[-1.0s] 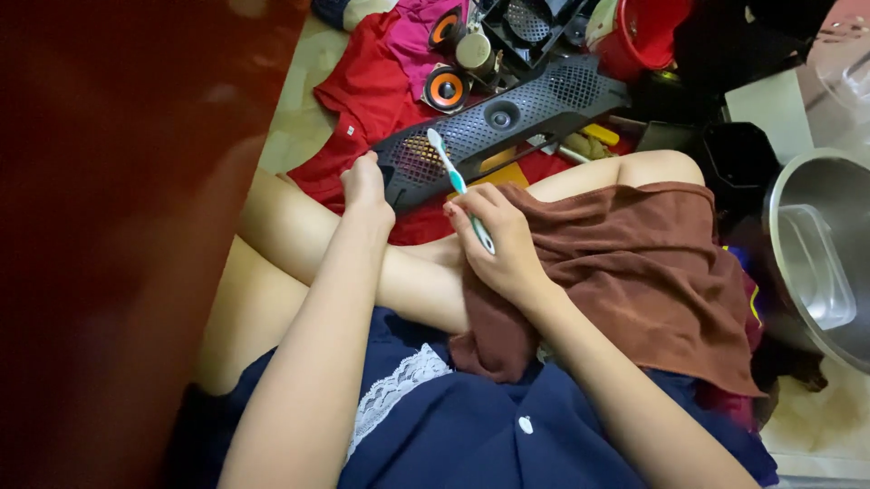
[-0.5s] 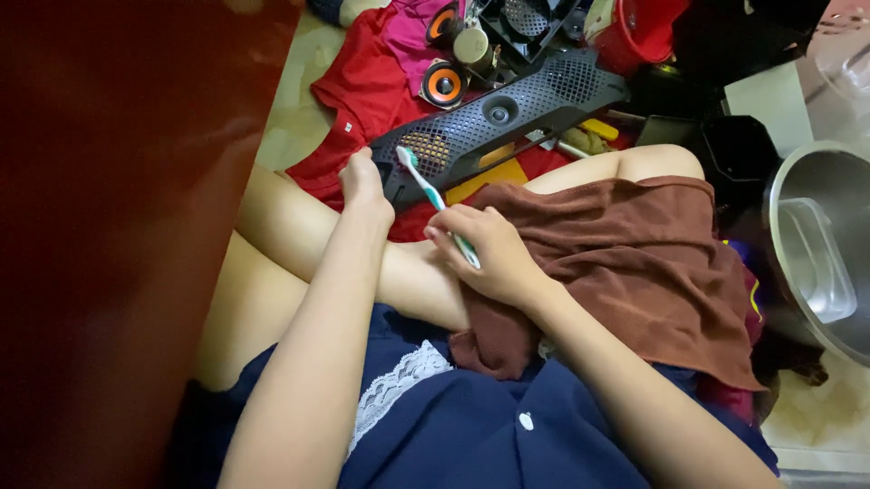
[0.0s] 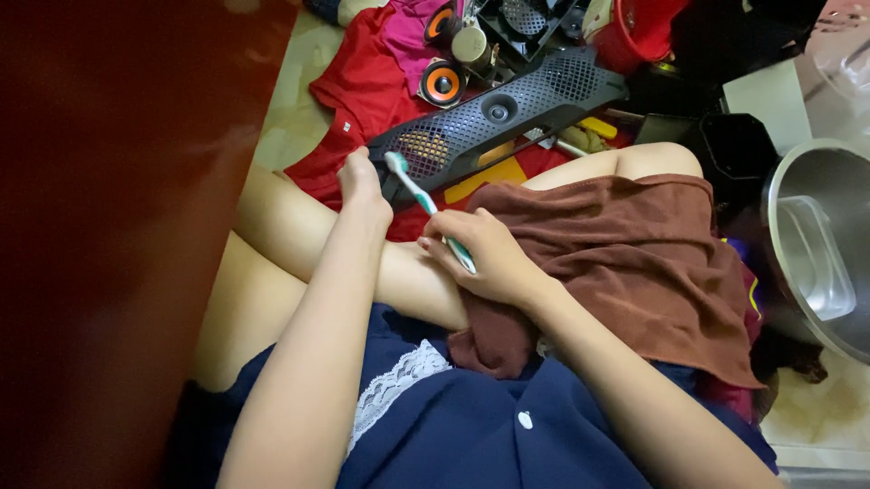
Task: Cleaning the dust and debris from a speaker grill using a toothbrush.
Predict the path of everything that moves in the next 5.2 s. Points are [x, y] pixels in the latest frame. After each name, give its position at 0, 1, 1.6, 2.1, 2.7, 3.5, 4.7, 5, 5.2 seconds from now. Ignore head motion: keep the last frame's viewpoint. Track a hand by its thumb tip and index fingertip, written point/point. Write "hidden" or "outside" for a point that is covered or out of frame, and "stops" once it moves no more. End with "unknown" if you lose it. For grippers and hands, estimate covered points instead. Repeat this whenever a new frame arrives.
white and teal toothbrush: [427, 204] [452, 179] [464, 172] [465, 171] [454, 175] [465, 171] [425, 192] [437, 182] [424, 189]
right hand: [427, 244]/[428, 243] [443, 210]/[441, 211] [450, 209]/[452, 204] [453, 198]/[449, 201] [445, 212]/[443, 205] [454, 205]/[449, 201] [422, 239]/[420, 229] stops

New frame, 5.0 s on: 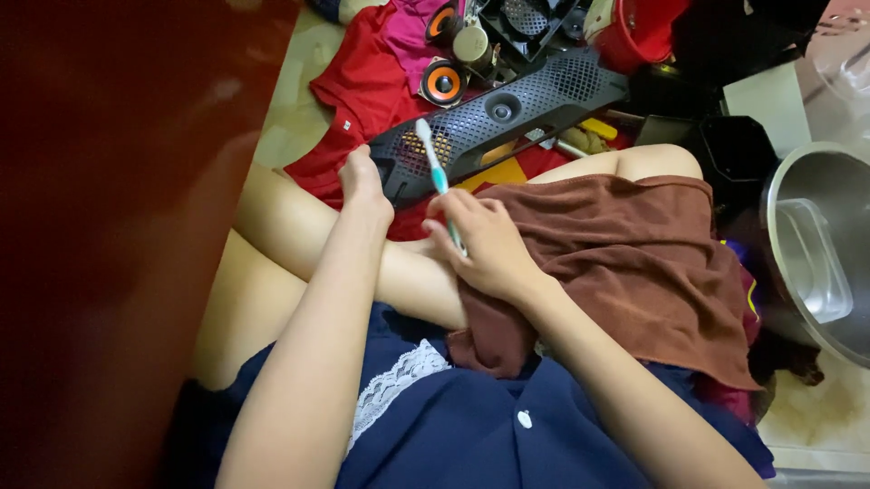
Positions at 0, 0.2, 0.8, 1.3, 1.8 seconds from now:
white and teal toothbrush: [440, 182] [427, 188] [422, 199] [431, 190] [438, 184]
right hand: [430, 230]/[429, 217] [426, 234]/[424, 222] [421, 243]/[424, 237] [430, 227]/[430, 229] [436, 219]/[433, 218]

